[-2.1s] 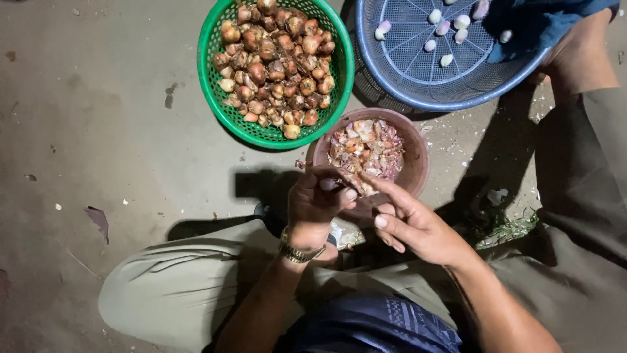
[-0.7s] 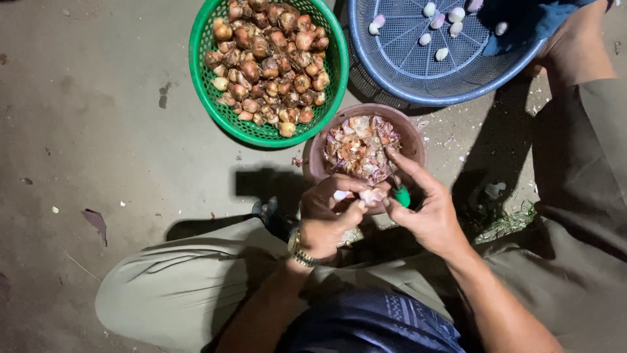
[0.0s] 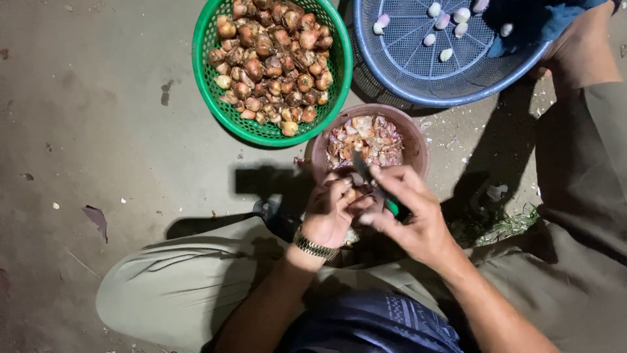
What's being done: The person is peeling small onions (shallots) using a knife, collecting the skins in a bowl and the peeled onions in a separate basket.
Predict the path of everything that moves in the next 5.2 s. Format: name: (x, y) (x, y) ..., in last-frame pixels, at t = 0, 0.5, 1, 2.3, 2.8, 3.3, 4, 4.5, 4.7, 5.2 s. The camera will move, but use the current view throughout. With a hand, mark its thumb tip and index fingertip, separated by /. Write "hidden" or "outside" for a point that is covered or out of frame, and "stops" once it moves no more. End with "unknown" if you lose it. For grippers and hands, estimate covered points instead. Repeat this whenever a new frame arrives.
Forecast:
green-handled knife: (376, 186) (378, 205) (379, 191) (384, 208) (385, 189) (383, 193) (374, 200) (384, 207) (390, 188) (392, 193)
slim purple shallot clove: (351, 195) (351, 182) (354, 178) (413, 56) stops
small pale shallot clove: (337, 187) (333, 182) (332, 182) (354, 163) (331, 195) (342, 175) (351, 184) (363, 182) (376, 166) (414, 79)
left hand: (345, 179)/(345, 180) (350, 182)/(344, 170) (350, 184)/(346, 172) (350, 155)/(358, 148) (334, 165)/(346, 158) (344, 179)/(353, 163) (358, 187)/(344, 179) (365, 184)/(355, 178) (370, 161)/(367, 160) (406, 91)/(414, 92)
right hand: (368, 217)/(374, 169) (382, 211)/(367, 174) (384, 202)/(369, 173) (377, 188)/(371, 163) (387, 191)/(375, 157) (388, 197)/(373, 165) (379, 216)/(364, 175) (378, 200)/(369, 174) (391, 182)/(386, 162) (385, 177)/(378, 184)

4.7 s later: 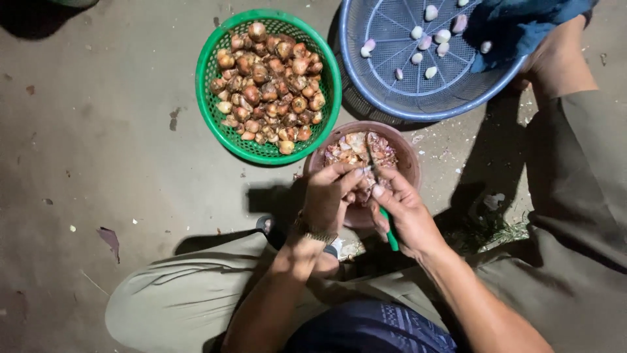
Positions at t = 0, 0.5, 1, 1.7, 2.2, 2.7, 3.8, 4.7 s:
green-handled knife: (380, 194) (385, 199) (366, 201) (357, 211) (359, 209) (369, 206) (362, 211) (360, 213)
small pale shallot clove: (366, 174) (395, 91) (386, 16) stops
small pink shallot: hidden (394, 116) (336, 184) (335, 198) (336, 197) (341, 196) (340, 194) (337, 193)
left hand: (360, 169)/(359, 168) (387, 103)/(395, 103) (332, 190)/(333, 176) (339, 200)/(328, 191) (348, 202)/(333, 194) (339, 198)/(336, 188) stops
right hand: (381, 188)/(375, 170) (377, 184)/(371, 191) (371, 204)/(354, 180) (364, 226)/(346, 191) (362, 221)/(346, 189) (370, 210)/(362, 189) (365, 216)/(352, 186) (364, 217)/(352, 188)

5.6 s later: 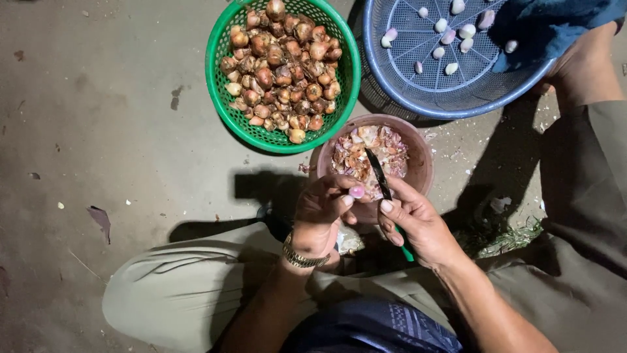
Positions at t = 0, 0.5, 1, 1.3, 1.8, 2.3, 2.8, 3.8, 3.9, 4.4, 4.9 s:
green-handled knife: (388, 201) (389, 200) (374, 211) (373, 211) (379, 214) (380, 209) (379, 215) (380, 205) (382, 203) (385, 195) (385, 197)
right hand: (387, 204)/(382, 173) (390, 203)/(381, 169) (379, 226)/(365, 187) (377, 224)/(363, 190) (379, 225)/(366, 186) (381, 219)/(368, 185) (381, 225)/(367, 182) (382, 206)/(371, 181) (383, 204)/(372, 178) (385, 194)/(378, 172) (388, 194)/(376, 171)

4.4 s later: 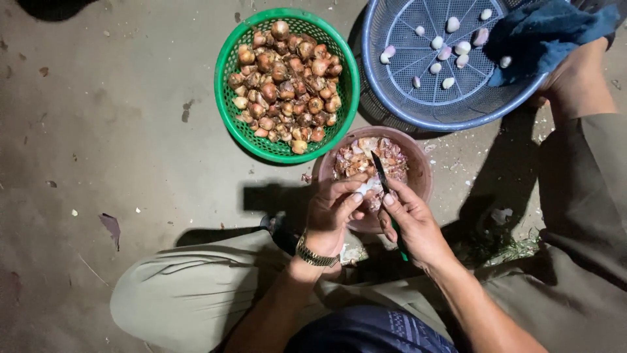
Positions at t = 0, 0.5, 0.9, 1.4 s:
green-handled knife: (389, 200) (389, 202) (384, 216) (383, 222)
left hand: (359, 194)/(356, 184) (358, 196)/(355, 187) (366, 203)/(354, 190) (368, 205)/(354, 194)
right hand: (390, 199)/(383, 178) (392, 199)/(381, 177) (383, 218)/(370, 191) (384, 225)/(370, 195)

